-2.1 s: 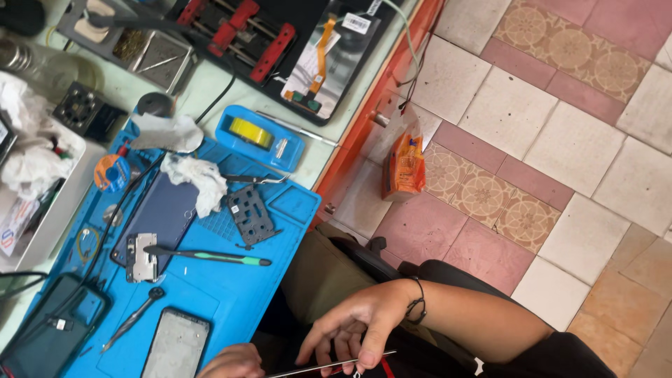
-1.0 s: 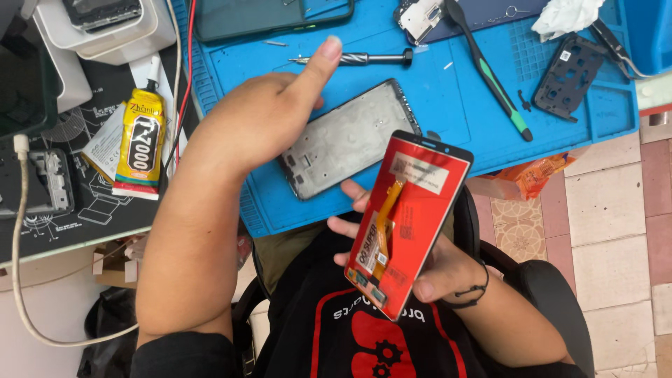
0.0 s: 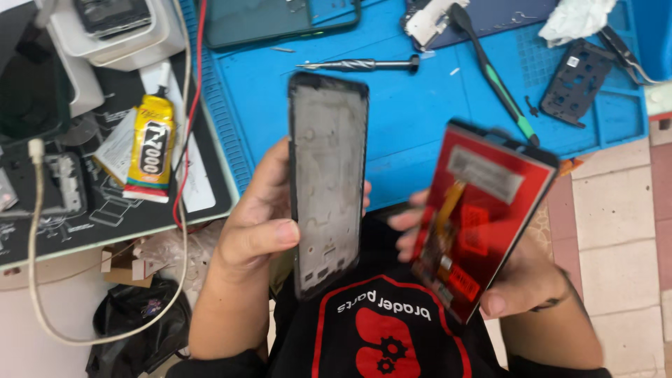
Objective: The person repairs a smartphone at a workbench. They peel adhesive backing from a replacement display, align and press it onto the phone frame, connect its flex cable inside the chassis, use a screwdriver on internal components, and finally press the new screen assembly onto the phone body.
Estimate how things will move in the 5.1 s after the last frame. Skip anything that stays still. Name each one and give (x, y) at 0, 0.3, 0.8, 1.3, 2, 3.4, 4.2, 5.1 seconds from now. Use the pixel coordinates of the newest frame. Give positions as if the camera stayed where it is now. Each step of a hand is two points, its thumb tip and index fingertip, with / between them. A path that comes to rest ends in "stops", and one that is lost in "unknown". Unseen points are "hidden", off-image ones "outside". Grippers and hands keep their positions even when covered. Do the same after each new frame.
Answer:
replacement display with red backing: (483, 218) (429, 208) (393, 220) (382, 223) (383, 222) (380, 206) (386, 193) (357, 214)
grey phone frame chassis: (329, 184) (275, 142) (287, 140) (297, 146) (296, 144) (321, 174) (359, 190) (353, 200)
left hand: (290, 233)/(312, 134) (272, 249)/(234, 111) (293, 254)/(247, 127) (293, 255)/(260, 134) (294, 250)/(261, 130) (333, 273)/(278, 145) (356, 288)/(308, 163) (349, 294)/(317, 174)
right hand: (493, 304)/(426, 192) (436, 309)/(426, 171) (414, 306)/(398, 180) (412, 306)/(392, 184) (412, 304)/(388, 184) (397, 297)/(395, 176) (387, 292)/(393, 172) (371, 299)/(364, 210)

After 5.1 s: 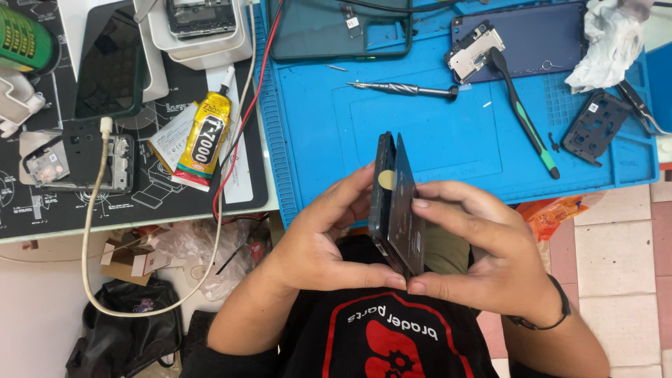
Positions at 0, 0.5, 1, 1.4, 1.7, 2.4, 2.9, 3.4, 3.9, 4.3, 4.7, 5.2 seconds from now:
replacement display with red backing: (406, 210) (403, 209) (403, 210) (402, 212) (402, 213) (401, 214) (399, 222) (399, 228) (400, 224) (399, 205) (369, 169) (335, 144)
grey phone frame chassis: (383, 208) (380, 209) (382, 213) (380, 214) (379, 216) (378, 217) (375, 225) (374, 229) (377, 226) (382, 209) (359, 174) (326, 154)
left hand: (389, 285)/(374, 171) (390, 281)/(373, 172) (391, 279)/(373, 174) (390, 281)/(375, 178) (390, 282)/(377, 180) (388, 286)/(377, 182) (384, 290)/(389, 195) (384, 294)/(393, 202) (386, 294)/(399, 206) (393, 279)/(384, 177) (366, 198)/(331, 123) (294, 145)/(324, 121)
right hand: (411, 290)/(416, 205) (409, 286)/(413, 206) (411, 282)/(410, 206) (410, 283)/(410, 208) (410, 285)/(411, 211) (408, 288)/(410, 212) (406, 295)/(408, 222) (406, 297)/(409, 227) (406, 300)/(409, 225) (412, 294)/(408, 210) (429, 213)/(414, 168) (389, 196)/(410, 178)

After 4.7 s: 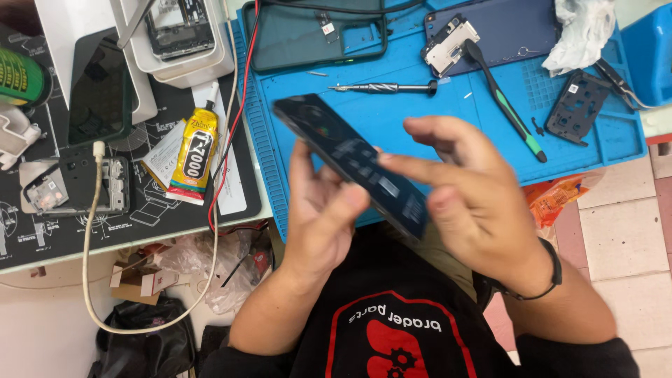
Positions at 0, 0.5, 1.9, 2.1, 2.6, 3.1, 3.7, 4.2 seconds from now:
replacement display with red backing: (355, 163) (318, 141) (377, 185) (386, 185) (392, 204) (386, 236) (346, 159) (366, 170)
grey phone frame chassis: (346, 170) (308, 154) (363, 193) (371, 194) (373, 215) (357, 247) (331, 170) (349, 179)
left hand: (355, 192)/(315, 123) (278, 146)/(307, 120) (379, 217)/(369, 137) (392, 234)/(380, 143) (380, 258)/(384, 172) (354, 296)/(394, 203) (317, 166)/(336, 134) (368, 203)/(333, 125)
right hand: (417, 200)/(398, 156) (378, 188)/(395, 167) (408, 211)/(380, 164) (409, 208)/(386, 159) (428, 237)/(419, 205) (394, 276)/(391, 220) (390, 217)/(408, 198) (418, 211)/(396, 181)

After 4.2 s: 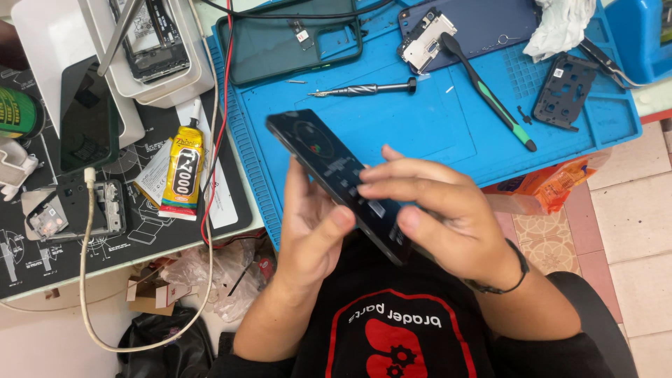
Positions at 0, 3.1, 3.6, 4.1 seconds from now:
grey phone frame chassis: (334, 187) (374, 124) stops
right hand: (395, 218)/(370, 191) (351, 154)/(343, 145) (382, 149)/(372, 131) (377, 143)/(366, 124)

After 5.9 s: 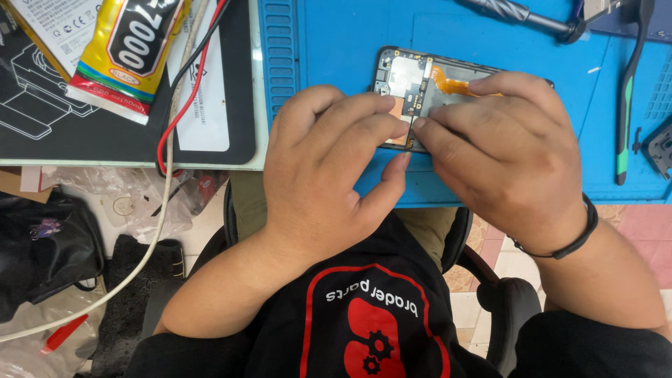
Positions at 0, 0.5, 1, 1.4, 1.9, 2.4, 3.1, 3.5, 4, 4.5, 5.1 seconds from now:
left hand: (399, 155)/(396, 125) (390, 160)/(389, 135) (357, 155)/(358, 143) (359, 153)/(356, 136) (372, 153)/(373, 129) (430, 186)/(418, 131) (428, 191)/(420, 132) (420, 190)/(418, 134) (413, 189)/(404, 135) (412, 193)/(405, 134) (403, 205)/(391, 148)
right hand: (435, 142)/(420, 126) (413, 164)/(420, 131) (378, 196)/(446, 129) (361, 192)/(417, 129) (372, 178)/(413, 124) (438, 191)/(504, 117) (436, 191)/(473, 130) (407, 201)/(439, 135) (379, 211)/(424, 134) (363, 236)/(421, 133) (373, 227)/(416, 145)

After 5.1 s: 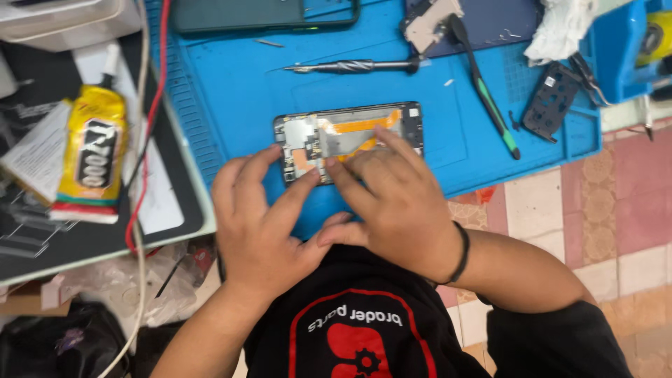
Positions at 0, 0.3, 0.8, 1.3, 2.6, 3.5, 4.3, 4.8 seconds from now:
yellow T-7000 glue tube: (94, 152) (94, 152) (94, 152) (93, 158) (121, 77) stops
white phone battery: (38, 150) (38, 150) (38, 150) (38, 150) (301, 92) (373, 159) (371, 146) (372, 142)
left hand: (342, 214)/(312, 170) (348, 216)/(322, 180) (344, 225)/(305, 180) (320, 234)/(289, 196) (320, 234)/(286, 198) (353, 229)/(329, 198) (360, 221)/(341, 181) (361, 212)/(342, 172)
right hand: (321, 240)/(333, 163) (344, 215)/(343, 157) (237, 186)/(210, 170) (110, 152)/(77, 140) (306, 87)/(297, 64) (372, 151)/(367, 126) (374, 163)/(365, 121) (389, 170)/(376, 104)

